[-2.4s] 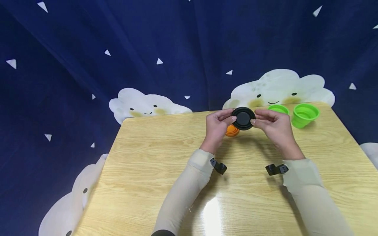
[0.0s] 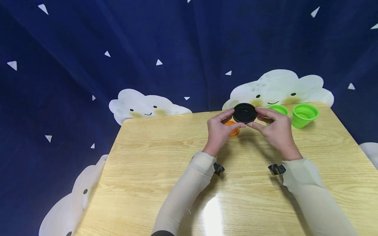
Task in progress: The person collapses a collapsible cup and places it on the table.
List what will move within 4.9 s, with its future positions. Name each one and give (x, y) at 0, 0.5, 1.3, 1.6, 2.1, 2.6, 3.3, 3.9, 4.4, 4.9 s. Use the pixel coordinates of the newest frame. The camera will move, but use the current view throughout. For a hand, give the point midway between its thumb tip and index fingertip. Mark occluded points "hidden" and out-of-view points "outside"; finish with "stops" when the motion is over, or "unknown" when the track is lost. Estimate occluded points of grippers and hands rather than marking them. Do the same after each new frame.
black collapsible cup: (245, 113) (249, 113) (252, 118) (252, 119) (251, 121) stops
left hand: (240, 117) (243, 117) (246, 123) (248, 124) (247, 126) (249, 129) (249, 132) (258, 120) (267, 115) (274, 115)
right hand: (253, 116) (255, 117) (257, 123) (258, 125) (256, 127) (258, 129) (259, 129) (268, 128) (283, 122) (283, 119)

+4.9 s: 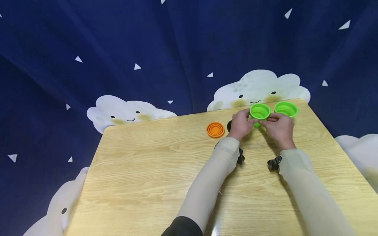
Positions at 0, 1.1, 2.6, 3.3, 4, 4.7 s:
green collapsible cup: (259, 115) (249, 114) (220, 131) (220, 140) (227, 136) (222, 134)
left hand: (257, 114) (244, 114) (216, 130) (217, 130) (221, 134) (219, 139)
right hand: (265, 118) (256, 118) (230, 133) (229, 131) (232, 129) (230, 126)

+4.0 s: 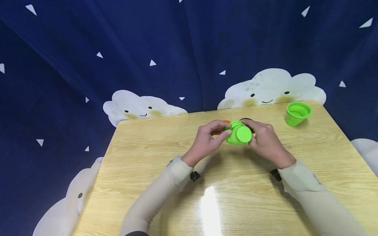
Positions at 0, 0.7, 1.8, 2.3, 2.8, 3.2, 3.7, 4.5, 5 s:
green collapsible cup: (239, 133) (234, 130) (228, 125) (229, 125) (229, 126) (229, 127) (230, 127) (227, 125) (227, 124)
left hand: (232, 131) (230, 136) (226, 131) (224, 127) (222, 126) (222, 126) (223, 127) (222, 122) (223, 123)
right hand: (243, 126) (241, 123) (236, 131) (238, 129) (240, 120) (239, 121) (240, 124) (237, 122) (236, 125)

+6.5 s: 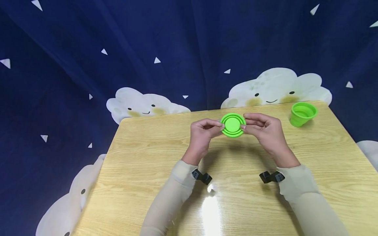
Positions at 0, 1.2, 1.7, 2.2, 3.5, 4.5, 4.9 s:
green collapsible cup: (233, 125) (236, 123) (237, 124) (237, 121) (243, 119) (260, 117) (264, 118)
left hand: (225, 124) (228, 121) (229, 123) (230, 123) (237, 121) (256, 119) (260, 120)
right hand: (244, 122) (246, 123) (247, 123) (248, 122) (253, 121) (269, 119) (272, 120)

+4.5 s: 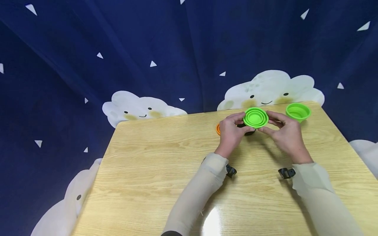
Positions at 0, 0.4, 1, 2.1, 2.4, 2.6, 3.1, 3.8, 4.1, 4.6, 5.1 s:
green collapsible cup: (256, 118) (258, 118) (266, 118) (265, 120) (266, 122) stops
left hand: (251, 121) (255, 121) (260, 122) (265, 125) (266, 126) (266, 127) (265, 129) (271, 126) (277, 117) (282, 115) (288, 113)
right hand: (264, 121) (267, 121) (272, 124) (276, 127) (276, 128) (276, 128) (276, 129) (281, 129) (292, 128) (302, 122) (302, 118)

